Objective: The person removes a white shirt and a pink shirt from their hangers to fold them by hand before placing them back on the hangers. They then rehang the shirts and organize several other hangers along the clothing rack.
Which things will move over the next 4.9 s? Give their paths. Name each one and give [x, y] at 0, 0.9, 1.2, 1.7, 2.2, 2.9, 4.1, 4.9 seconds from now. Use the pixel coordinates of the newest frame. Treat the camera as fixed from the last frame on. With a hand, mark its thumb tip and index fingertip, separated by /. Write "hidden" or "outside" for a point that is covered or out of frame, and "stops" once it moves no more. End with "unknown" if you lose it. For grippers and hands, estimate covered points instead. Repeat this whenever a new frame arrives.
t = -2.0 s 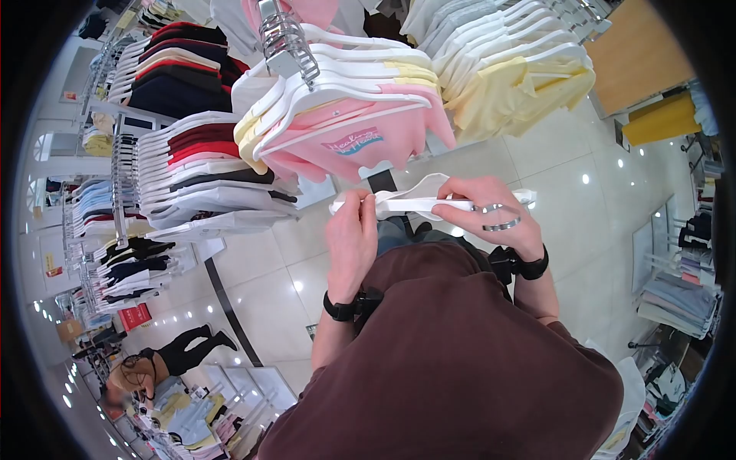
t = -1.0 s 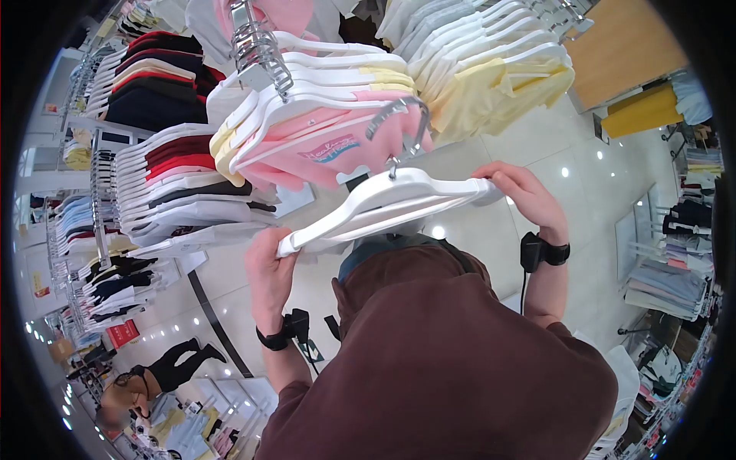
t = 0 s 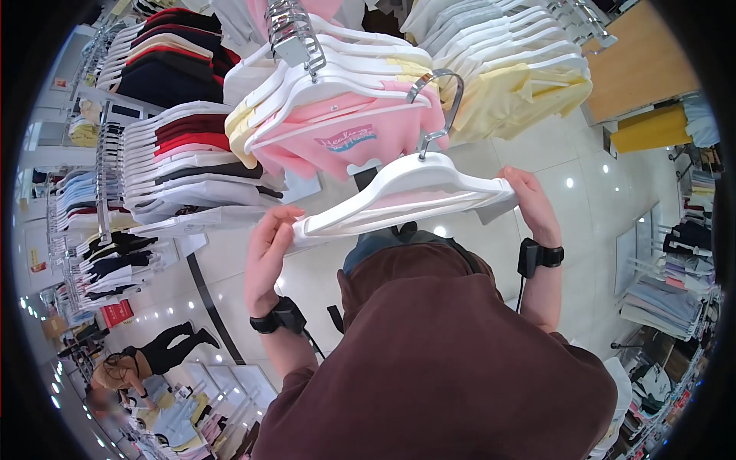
white plastic hanger: [414, 178] [396, 208] [389, 214] [381, 167] [409, 162] [482, 147] [475, 117] [465, 92]
white printed T-shirt: [408, 209] [395, 231] [384, 233] [355, 170] [389, 152] [459, 163] [451, 141] [454, 112]
left hand: [297, 225]/[298, 212] [286, 241]/[294, 231] [285, 240]/[289, 235] [283, 180]/[289, 171] [242, 85]/[251, 77] [302, 27]/[319, 8] [314, 70]/[330, 93] [327, 19]/[366, 22]
right hand: [505, 168]/[498, 189] [493, 201]/[495, 205] [455, 230]/[452, 212] [439, 162]/[431, 155] [466, 165]/[467, 164] [499, 180]/[497, 180] [494, 146]/[494, 146] [468, 129]/[470, 135]

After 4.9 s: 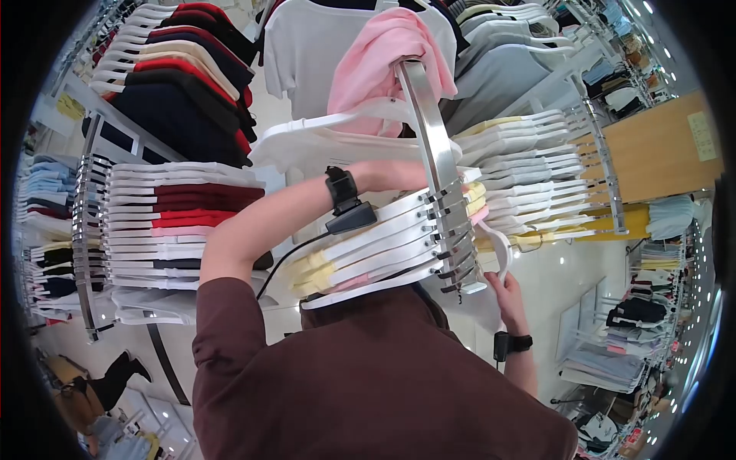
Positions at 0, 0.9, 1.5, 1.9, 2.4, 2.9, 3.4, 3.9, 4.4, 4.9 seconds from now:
white plastic hanger: [497, 244] [491, 216] [377, 140] [368, 140] [368, 123] stops
white printed T-shirt: [483, 259] [474, 220] [355, 166] [354, 174] [336, 153] stops
white plastic hanger: [385, 285] [385, 285] [385, 285] [385, 285] [385, 285] [382, 274] [384, 240] [382, 265] [378, 256] [378, 256]
pale yellow shirt on hanger: [374, 221] [374, 221] [374, 221] [374, 221] [374, 221] [373, 209] [360, 164] [350, 182] stops
bunch of yellow shirts on hangers: [379, 248] [379, 248] [379, 248] [379, 248] [379, 248] [375, 238] [368, 197] [362, 216] stops
pink printed shirt on hanger: [374, 276] [374, 276] [374, 276] [374, 276] [374, 276] [366, 267] [361, 225] [360, 250] stops
left hand: [439, 170]/[465, 181] [422, 230]/[413, 223] [425, 202]/[424, 207] [409, 205]/[407, 206] [342, 266]/[345, 212] [349, 274]/[341, 218] [343, 227]/[328, 174] [342, 263]/[332, 224] [311, 245]/[301, 214] [284, 197]/[280, 176]
right hand: [490, 275]/[487, 276] [503, 256]/[505, 248] [438, 164]/[430, 155] [415, 169]/[408, 156] [461, 207]/[455, 174] [437, 260]/[443, 210] [430, 212]/[433, 164] [429, 236]/[438, 196] [445, 247]/[442, 205] [458, 180]/[462, 163]

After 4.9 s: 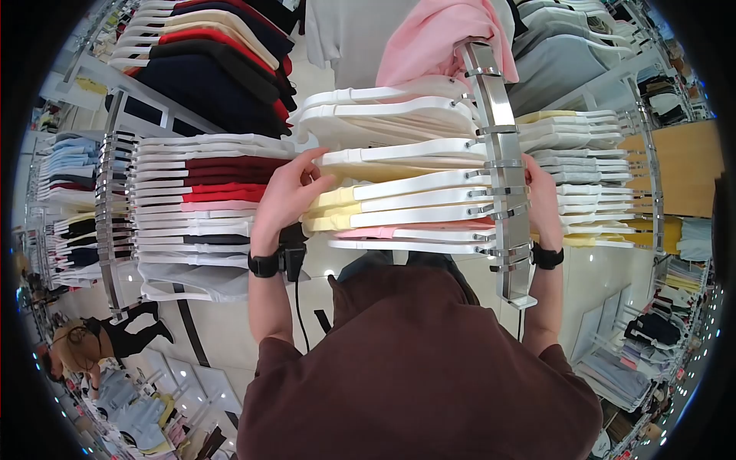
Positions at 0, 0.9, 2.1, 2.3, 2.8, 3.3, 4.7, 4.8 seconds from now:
pale yellow shirt on hanger: [403, 159] [417, 134] stops
left hand: [328, 176]/[324, 152] [361, 128]/[342, 87] [349, 192]/[344, 151] [341, 206]/[339, 165] [342, 193]/[325, 143] [370, 223]/[338, 145] [363, 208]/[362, 150] [359, 212]/[371, 164]
right hand: [511, 172]/[516, 155] [476, 120]/[482, 94] [520, 191]/[519, 162] [508, 219]/[508, 185] [510, 192]/[513, 162] [498, 218]/[508, 168] [500, 229]/[493, 206] [500, 231]/[493, 208]

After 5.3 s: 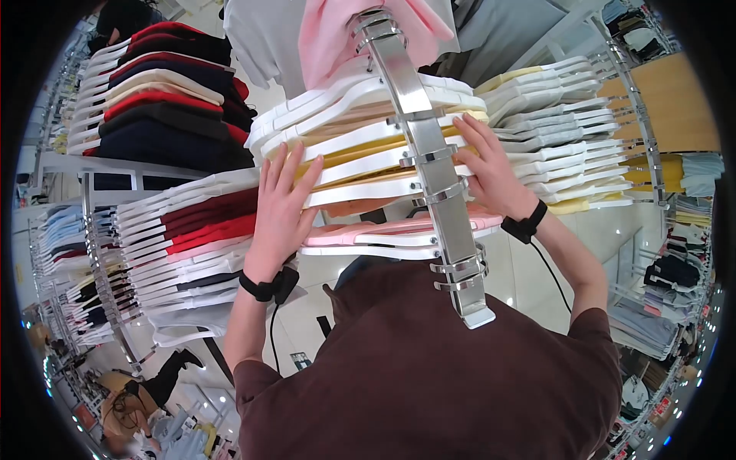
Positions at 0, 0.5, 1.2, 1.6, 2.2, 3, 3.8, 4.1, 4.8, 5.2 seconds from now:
pink T-shirt: [362, 32] [362, 32] [362, 32] [362, 32] [346, 20] outside [340, 326] [419, 311] [468, 372] [466, 384]
white plastic hanger: [391, 252] [391, 252] [395, 264] [393, 261] [421, 254] stops
bunch of yellow shirts on hangers: [377, 167] [376, 163] [404, 182] stops
pink printed shirt on hanger: [385, 235] [385, 235] [385, 246] [384, 241] [425, 284] stops
left hand: [313, 202]/[320, 158] [323, 211]/[316, 164] [331, 267]/[328, 244] [332, 267]/[323, 239] [334, 286]/[320, 260] [343, 303]/[327, 276] [291, 330]/[309, 304] [434, 390]/[442, 358] [441, 386]/[451, 356] [454, 380]/[459, 372]
right hand: [470, 171]/[455, 153] [465, 175]/[455, 153] [478, 228]/[475, 211] [488, 206]/[484, 188] [400, 20]/[384, 6] unknown

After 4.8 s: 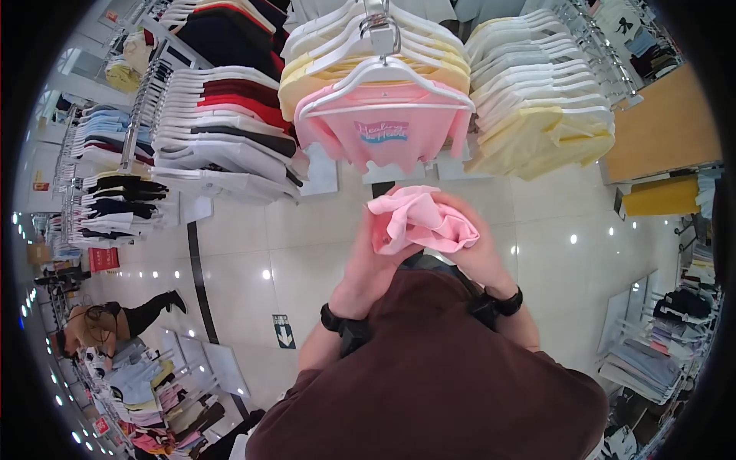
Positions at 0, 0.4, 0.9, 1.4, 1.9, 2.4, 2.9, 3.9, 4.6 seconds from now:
pink T-shirt: [420, 221] [421, 258] [412, 247] [417, 249] [405, 228] [356, 232] [347, 225] [375, 220] [410, 247]
white plastic hanger: [384, 75] [384, 75] [384, 75] [384, 75] [384, 75] [384, 75] [377, 76] [446, 152] [415, 136]
left hand: [379, 208]/[401, 193] [402, 232]/[410, 221] [384, 219]/[383, 207] [400, 235]/[406, 224] [338, 230]/[338, 212] [312, 212]/[319, 203] [323, 217]/[334, 200] [349, 212]/[338, 220] [384, 276]/[366, 256]
right hand: [431, 240]/[434, 193] [444, 268]/[427, 229] [447, 241]/[436, 240] [423, 257]/[420, 252] [450, 224]/[434, 220] [423, 213]/[419, 191] [414, 114]/[425, 89] [522, 173]/[471, 171] [532, 134]/[467, 154]

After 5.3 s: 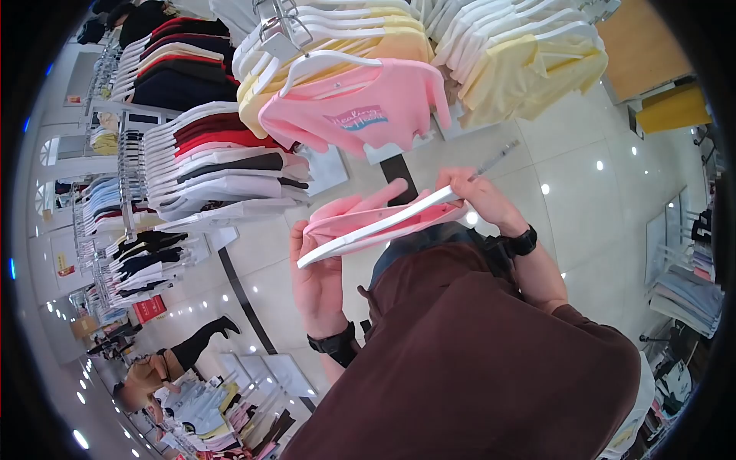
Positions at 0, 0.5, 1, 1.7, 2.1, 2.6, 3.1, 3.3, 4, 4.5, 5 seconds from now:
pink T-shirt: [368, 219] [367, 221] [414, 204] [409, 199] [368, 156] [332, 121] [322, 103] [321, 100] [331, 102] [347, 116] [347, 116]
white plastic hanger: [391, 221] [394, 210] [423, 210] [411, 183] [336, 125] [300, 105] [296, 89] [298, 88] [303, 94] [320, 75] [320, 75]
left hand: [302, 239]/[304, 220] [301, 235]/[295, 219] [370, 226]/[365, 231] [361, 210]/[359, 204] [293, 169]/[289, 160] [263, 138]/[258, 133] [262, 119]/[260, 114] [268, 119]/[264, 114] [271, 125]/[266, 118] [369, 174]/[336, 147] [535, 104]/[518, 61]
right hand: [450, 179]/[443, 201] [451, 173]/[456, 192] [427, 202]/[442, 196] [431, 162]/[436, 163] [336, 98]/[342, 97] [314, 81]/[319, 89] [306, 55]/[313, 48] [303, 54]/[312, 50] [312, 66]/[319, 53] [451, 152]/[459, 112] [552, 298]/[549, 303]

